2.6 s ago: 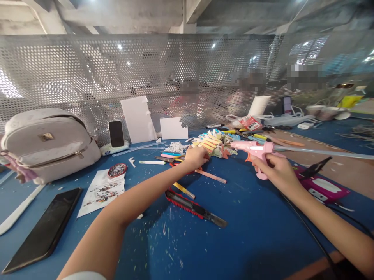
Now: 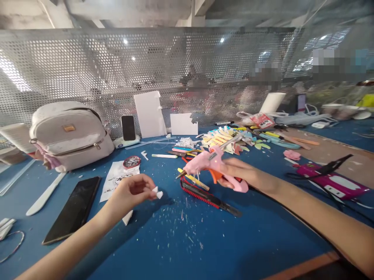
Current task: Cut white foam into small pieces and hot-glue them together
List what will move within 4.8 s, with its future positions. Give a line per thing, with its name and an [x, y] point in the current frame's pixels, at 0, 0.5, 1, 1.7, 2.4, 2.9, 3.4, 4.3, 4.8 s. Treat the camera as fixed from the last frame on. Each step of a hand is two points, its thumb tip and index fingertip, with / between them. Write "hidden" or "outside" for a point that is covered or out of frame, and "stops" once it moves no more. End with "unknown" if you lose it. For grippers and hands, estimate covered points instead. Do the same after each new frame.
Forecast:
pink hot glue gun: [210, 163] [189, 172] [189, 175] stops
notched white foam piece: [158, 193] [160, 199] [161, 201] [160, 200] [158, 198] [158, 197] [159, 198] [160, 200] [157, 196]
left hand: [157, 192]/[154, 190] [156, 198]/[154, 199] [159, 199]/[156, 200] [158, 199]/[155, 199] [161, 196]/[156, 197] [159, 198]/[156, 196] [161, 199]/[156, 197] [162, 201]/[158, 199] [158, 197]/[155, 196]
right hand: [218, 166]/[221, 182] [193, 174]/[205, 189] [191, 177]/[205, 193] [196, 179]/[205, 192] [195, 178]/[208, 196] [196, 179]/[207, 197] [198, 175]/[209, 197] [197, 177]/[207, 197] [196, 179]/[208, 195]

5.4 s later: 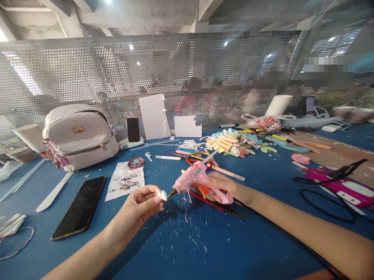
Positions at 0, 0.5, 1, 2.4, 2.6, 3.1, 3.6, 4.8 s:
left hand: [164, 196]/[162, 195] [166, 194]/[164, 196] [167, 196]/[163, 197] [165, 193]/[161, 188] [166, 195]/[160, 189] [166, 196]/[158, 190] [165, 194]/[158, 191] [160, 190]/[154, 189]

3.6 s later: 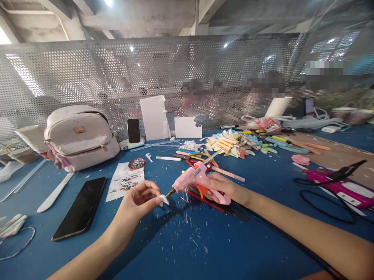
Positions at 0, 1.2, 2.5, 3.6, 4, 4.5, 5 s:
notched white foam piece: [164, 200] [161, 195] [160, 195] [160, 196] [160, 195] [160, 192] [160, 195]
left hand: [165, 194]/[159, 192] [161, 190]/[154, 189] [160, 190]/[154, 189] [161, 190]/[154, 190] [159, 190]/[154, 190] [159, 190]/[157, 192] [159, 195]/[159, 194]

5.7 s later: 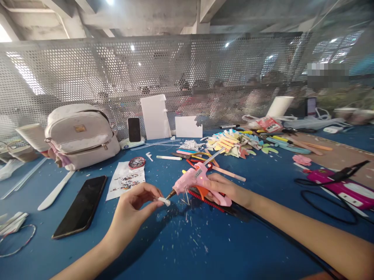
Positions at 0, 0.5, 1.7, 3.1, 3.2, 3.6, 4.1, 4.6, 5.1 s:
notched white foam piece: [164, 201] [165, 203] [164, 202] [165, 203] [165, 204] [166, 206] stops

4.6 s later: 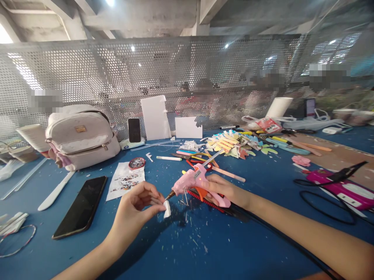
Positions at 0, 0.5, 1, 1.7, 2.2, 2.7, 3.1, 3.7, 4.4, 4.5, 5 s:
pink hot glue gun: [195, 177] [196, 177] [196, 177] [196, 177] [196, 177] [195, 178] [198, 173] [201, 169] [198, 178] [198, 179] [197, 183]
notched white foam piece: [167, 208] [166, 208] [166, 207] [166, 206] [167, 206] [164, 202] [161, 194] [157, 190] [161, 197] stops
left hand: [165, 204]/[156, 198] [165, 203]/[155, 197] [164, 203]/[155, 198] [164, 201]/[154, 197] [164, 203]/[156, 199] [163, 201]/[154, 196] [158, 194]/[158, 188] [158, 194]/[155, 188] [162, 200]/[158, 197] [163, 201]/[158, 197] [165, 204]/[158, 199]
right hand: [200, 181]/[210, 199] [200, 181]/[211, 199] [200, 180]/[211, 198] [200, 181]/[211, 198] [200, 182]/[211, 199] [201, 182]/[211, 198] [202, 177]/[211, 195] [204, 171]/[217, 195] [202, 185]/[213, 200] [202, 186]/[213, 200] [200, 191]/[213, 203]

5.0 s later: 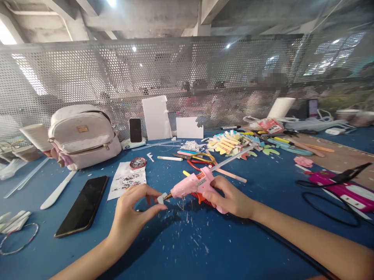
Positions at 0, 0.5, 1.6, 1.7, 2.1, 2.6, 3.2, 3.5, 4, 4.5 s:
pink hot glue gun: [199, 183] [199, 183] [204, 176] [203, 177] [198, 189] [207, 171] [265, 159] [276, 162] [270, 165] [288, 156]
notched white foam piece: [162, 198] [163, 200] [163, 195] [163, 195] [163, 199] [165, 198] [170, 204] stops
triangular white foam piece: hidden hidden hidden hidden hidden hidden hidden [136, 217] [133, 215] [137, 205]
left hand: [166, 204]/[159, 199] [167, 207]/[160, 200] [161, 198]/[162, 192] [161, 197]/[162, 192] [165, 205]/[160, 198] [165, 202]/[164, 196] [165, 199]/[173, 195] [148, 191]/[158, 188] [134, 218]/[140, 208] [139, 208]/[142, 203]
right hand: [201, 191]/[214, 204] [200, 191]/[214, 203] [205, 183]/[216, 196] [206, 185]/[216, 197] [201, 198]/[210, 203] [212, 181]/[228, 191] [266, 161]/[276, 181] [273, 168]/[284, 183] [269, 174]/[282, 182] [280, 167]/[286, 178]

